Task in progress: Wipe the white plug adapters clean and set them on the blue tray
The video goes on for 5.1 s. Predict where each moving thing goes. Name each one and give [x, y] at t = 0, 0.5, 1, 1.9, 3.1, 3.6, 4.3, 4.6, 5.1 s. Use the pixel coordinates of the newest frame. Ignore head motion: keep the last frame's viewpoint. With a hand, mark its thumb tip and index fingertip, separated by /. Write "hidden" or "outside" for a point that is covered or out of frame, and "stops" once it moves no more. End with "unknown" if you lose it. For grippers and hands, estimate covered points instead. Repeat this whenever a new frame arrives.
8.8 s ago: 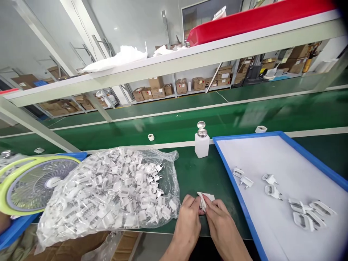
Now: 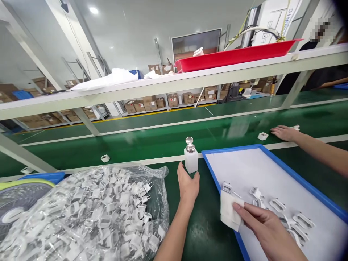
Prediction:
white wiping cloth: [231, 210] [222, 200] [215, 217] [218, 172] [213, 169] [192, 152] [206, 166] [205, 169] [200, 168]
left hand: [195, 172]/[182, 162] [208, 203]/[209, 200] [212, 205]/[210, 200] [194, 155]/[191, 152] [190, 168]/[199, 156] [195, 157]/[191, 157] [188, 153]/[186, 150] [188, 154]/[186, 151] [178, 226]/[181, 211]
right hand: [231, 211]/[227, 208] [242, 218]/[219, 212] [237, 205]/[228, 192] [219, 166]/[217, 167] [209, 163]/[209, 164] [189, 150]/[190, 147] [206, 159]/[206, 159] [204, 162]/[206, 161] [198, 170]/[200, 168]

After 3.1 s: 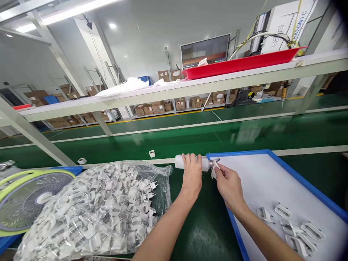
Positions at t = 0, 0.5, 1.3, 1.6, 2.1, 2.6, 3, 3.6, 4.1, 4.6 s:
white wiping cloth: [215, 170] [195, 153] [209, 168] [209, 171] [204, 169] [202, 173] [205, 177] [212, 195] [212, 213] [218, 214]
white plug adapter: hidden hidden hidden hidden hidden hidden hidden hidden [165, 197] [198, 222]
left hand: [193, 168]/[202, 157] [198, 159]/[195, 158] [192, 155]/[191, 152] [192, 155]/[190, 152] [179, 219]/[183, 207] [147, 206]/[156, 199] [145, 200]/[153, 198] [155, 197]/[156, 190] [160, 201]/[167, 199] [193, 234]/[196, 216]
right hand: [212, 164]/[212, 166] [192, 151]/[193, 149] [210, 161]/[210, 162] [208, 164]/[210, 164] [201, 172]/[204, 170] [202, 173]/[202, 172] [208, 174]/[204, 174] [211, 187]/[211, 190] [213, 205]/[213, 209] [218, 206]/[218, 208]

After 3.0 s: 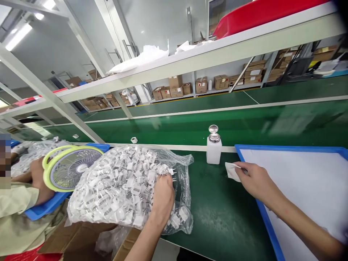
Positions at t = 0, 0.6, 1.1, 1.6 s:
white wiping cloth: [233, 171] [243, 194] [243, 216] [248, 216]
white plug adapter: hidden hidden [184, 185] [220, 217]
left hand: [163, 184]/[171, 183] [172, 183]/[174, 176] [178, 188]/[185, 187] [214, 227]/[218, 211]
right hand: [237, 168]/[231, 168] [244, 186]/[240, 187] [245, 209]/[242, 211] [251, 209]/[247, 208]

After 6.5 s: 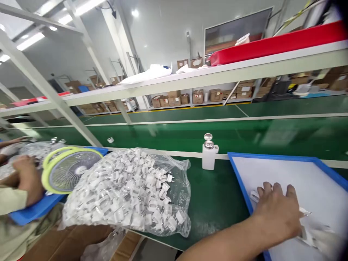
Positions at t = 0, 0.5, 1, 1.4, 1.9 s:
white wiping cloth: hidden hidden [248, 235] [220, 221] [220, 218]
left hand: [302, 214]/[289, 189] [162, 189]/[169, 188] [208, 221]/[218, 210] [207, 223]/[222, 223] [208, 221]/[222, 221]

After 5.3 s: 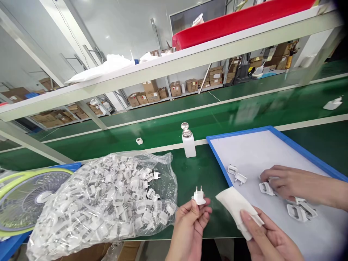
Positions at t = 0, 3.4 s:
left hand: [200, 197]/[203, 199] [193, 211]/[202, 202]

